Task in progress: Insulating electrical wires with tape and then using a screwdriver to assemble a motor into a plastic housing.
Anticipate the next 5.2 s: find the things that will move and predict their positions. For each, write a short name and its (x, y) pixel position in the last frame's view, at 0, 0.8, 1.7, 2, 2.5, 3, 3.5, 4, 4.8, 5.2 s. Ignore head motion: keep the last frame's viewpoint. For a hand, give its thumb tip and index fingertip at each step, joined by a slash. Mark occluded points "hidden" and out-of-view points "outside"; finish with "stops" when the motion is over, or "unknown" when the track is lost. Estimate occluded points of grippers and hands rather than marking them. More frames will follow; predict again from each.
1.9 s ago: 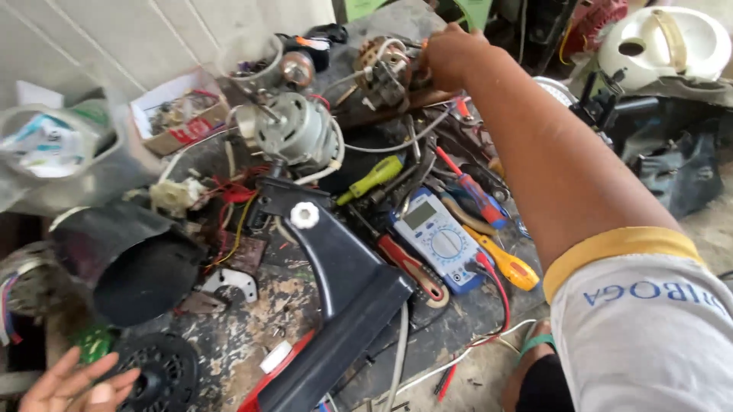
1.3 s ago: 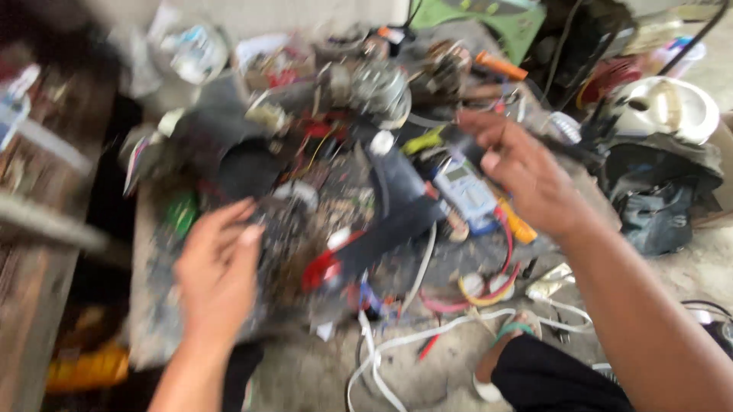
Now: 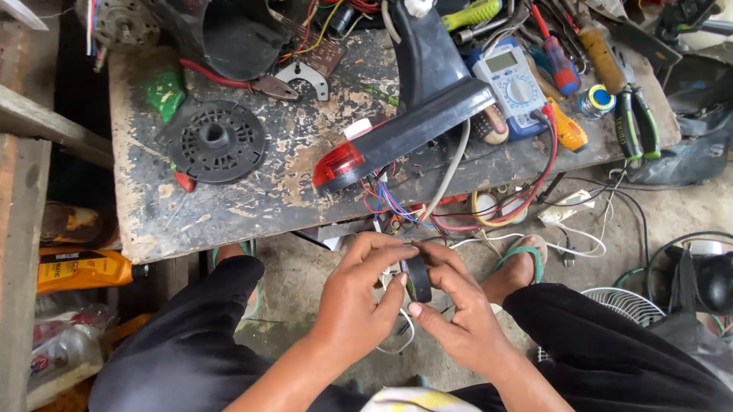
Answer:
black electrical tape roll: (417, 277) (417, 285) (417, 275) (415, 279) (422, 283) (421, 282) (419, 279) (436, 284) (441, 199) (473, 197)
bundle of thin colored wires: (392, 206) (392, 206) (392, 206) (392, 206) (392, 206) (392, 206) (392, 206) (392, 206) (390, 202) (410, 201)
left hand: (399, 277)/(413, 252) (398, 282)/(416, 253) (397, 274)/(400, 247) (394, 271)/(400, 248) (396, 275)/(419, 255) (394, 280)/(413, 257) (403, 280)/(406, 279) (415, 282)/(419, 282) (417, 224)/(408, 213) (420, 220)/(412, 228)
right hand: (413, 304)/(426, 293) (421, 312)/(423, 301) (416, 301)/(417, 287) (406, 303)/(410, 278) (411, 295)/(421, 290) (411, 298)/(421, 287) (406, 303)/(422, 287) (422, 306)/(437, 293) (422, 219)/(433, 206) (443, 204)/(461, 204)

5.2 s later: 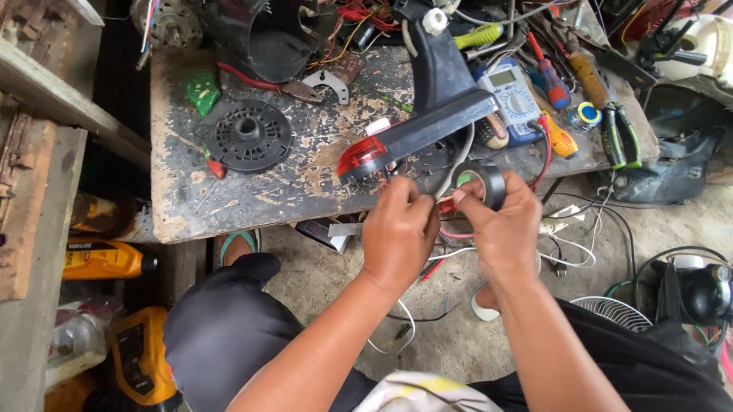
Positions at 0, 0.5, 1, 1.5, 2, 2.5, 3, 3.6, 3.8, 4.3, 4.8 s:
black electrical tape roll: (479, 188) (478, 201) (458, 225) (462, 219) (450, 220) (454, 193) (463, 194) (469, 233) (469, 211) (461, 193) (470, 228)
bundle of thin colored wires: (421, 192) (408, 190) (410, 188) (406, 189) (408, 190) (399, 188) (409, 184) (403, 183) (406, 182) (401, 184) (398, 182)
left hand: (431, 207)/(425, 214) (433, 209)/(440, 208) (433, 213)/(444, 209) (436, 216)/(443, 211) (437, 219)/(443, 219) (427, 216)/(430, 221) (436, 214)/(436, 219) (428, 212)/(431, 215) (430, 215)/(436, 216) (427, 220)/(426, 225) (427, 217)/(433, 214)
right hand: (452, 194)/(468, 194) (456, 215)/(475, 213) (446, 241)/(452, 227) (443, 236)/(456, 222) (463, 209)/(474, 188) (453, 226)/(483, 168) (477, 251)/(491, 188) (473, 246)/(481, 230) (467, 237)/(480, 197) (469, 244)/(517, 161) (473, 235)/(472, 238)

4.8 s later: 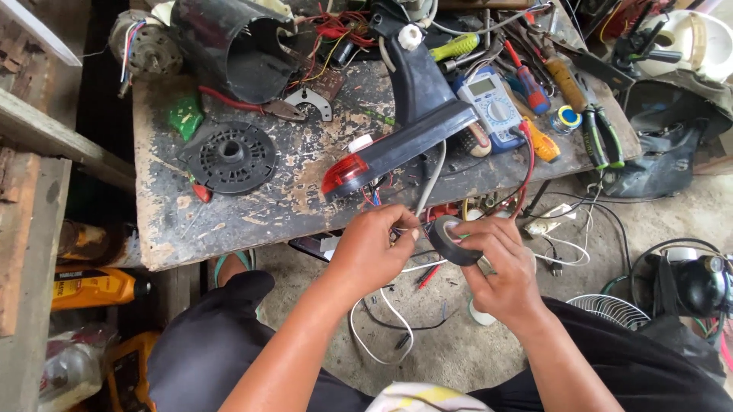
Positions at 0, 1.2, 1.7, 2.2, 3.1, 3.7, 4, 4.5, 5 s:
black electrical tape roll: (455, 240) (440, 210) (445, 209) (463, 203) (443, 235) (454, 225) (457, 214) (455, 211) (443, 230)
bundle of thin colored wires: (380, 199) (382, 198) (386, 196) (391, 193) (397, 225) (412, 217) (409, 208) stops
left hand: (411, 232)/(418, 228) (425, 238)/(412, 236) (422, 238)/(418, 235) (404, 221)/(396, 231) (399, 231)/(393, 210) (418, 226)/(420, 218) (419, 218)/(421, 215) stops
right hand: (459, 247)/(457, 250) (426, 228)/(447, 222) (448, 226)/(458, 219) (449, 223)/(475, 218) (417, 242)/(423, 236) (423, 226)/(433, 224) (427, 214)/(436, 210) (428, 214)/(436, 207) (424, 234)/(429, 225)

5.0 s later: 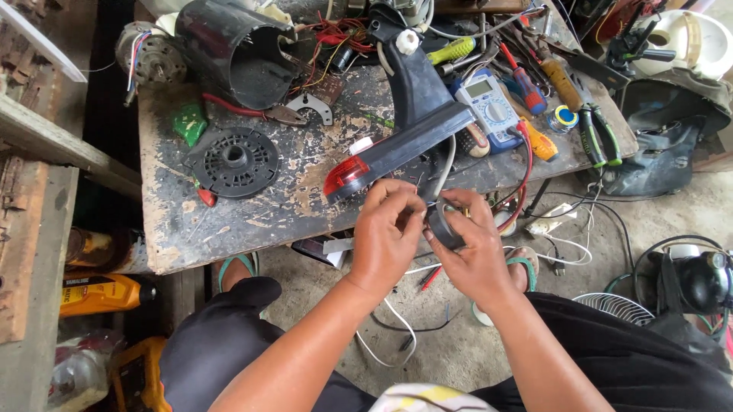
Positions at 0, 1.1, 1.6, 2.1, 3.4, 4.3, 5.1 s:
black electrical tape roll: (444, 225) (447, 226) (445, 227) (447, 225) (448, 218) (452, 206) (471, 201)
bundle of thin colored wires: (410, 204) (406, 211) (382, 189) (384, 186) (385, 189) (390, 193) (420, 215)
right hand: (426, 230)/(431, 221) (425, 238)/(429, 222) (423, 236)/(427, 222) (428, 237)/(432, 219) (426, 232)/(445, 222) (439, 218)/(447, 196) (449, 209)/(446, 212)

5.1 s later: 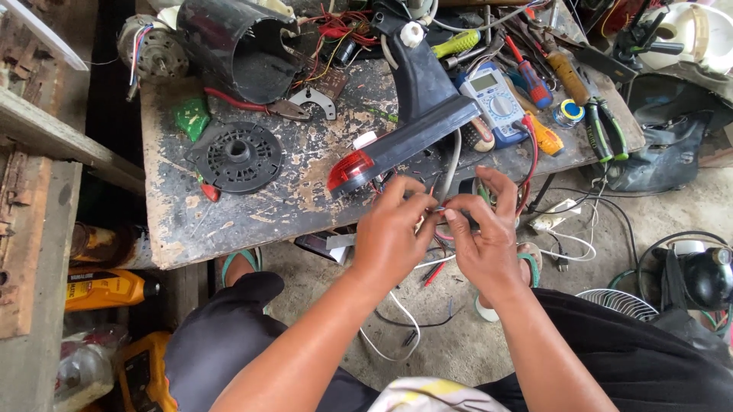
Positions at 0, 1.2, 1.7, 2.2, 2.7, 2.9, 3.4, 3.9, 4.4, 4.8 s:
black electrical tape roll: (475, 197) (451, 210) (455, 212) (448, 195) (457, 197) (456, 228) (458, 191) (453, 200) (460, 196) (459, 189)
bundle of thin colored wires: (424, 211) (400, 187) (395, 184) (392, 183) (392, 181) (391, 179) (399, 179) (393, 177) (397, 177) (392, 179)
right hand: (453, 205)/(450, 208) (434, 227)/(459, 213) (430, 231)/(457, 213) (436, 220)/(437, 202) (450, 224)/(445, 199) (450, 264)/(449, 252) (451, 234)/(452, 191) (446, 261)/(443, 226) (461, 232)/(466, 199) (447, 257)/(444, 190)

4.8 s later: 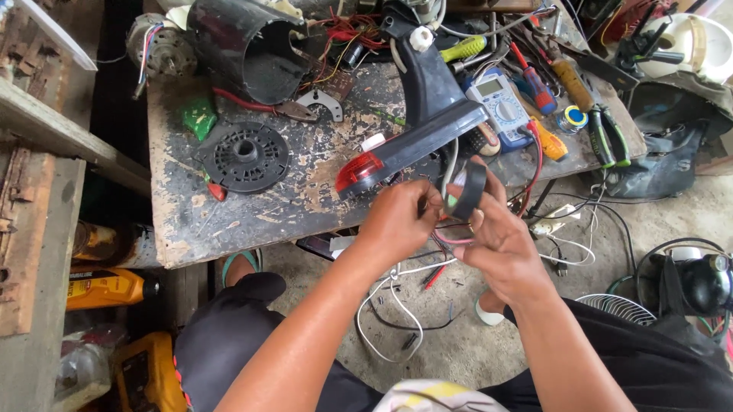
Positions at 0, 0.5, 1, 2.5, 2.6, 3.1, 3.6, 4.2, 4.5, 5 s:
black electrical tape roll: (466, 190) (466, 220) (469, 192) (453, 201) (454, 201) (470, 182) (495, 198) (472, 252) (443, 244) (468, 245)
bundle of thin colored wires: (397, 180) (402, 177) (403, 180) (417, 184) (416, 186) (411, 197) (411, 185) (397, 184) (407, 194) (413, 186)
left hand: (435, 210)/(439, 212) (437, 207)/(439, 206) (434, 216)/(435, 220) (447, 226)/(427, 223) (443, 219)/(427, 220) (408, 245)/(434, 231) (434, 215)/(437, 210) (422, 223)/(427, 221) (421, 217)/(421, 211) (428, 225)/(431, 223)
right hand: (453, 257)/(451, 190) (469, 247)/(472, 226) (455, 241)/(450, 192) (443, 235)/(460, 212) (441, 225)/(463, 208) (467, 220)/(445, 209) (480, 216)/(497, 211) (448, 252)/(472, 270) (420, 239)/(420, 232) (444, 232)/(439, 223)

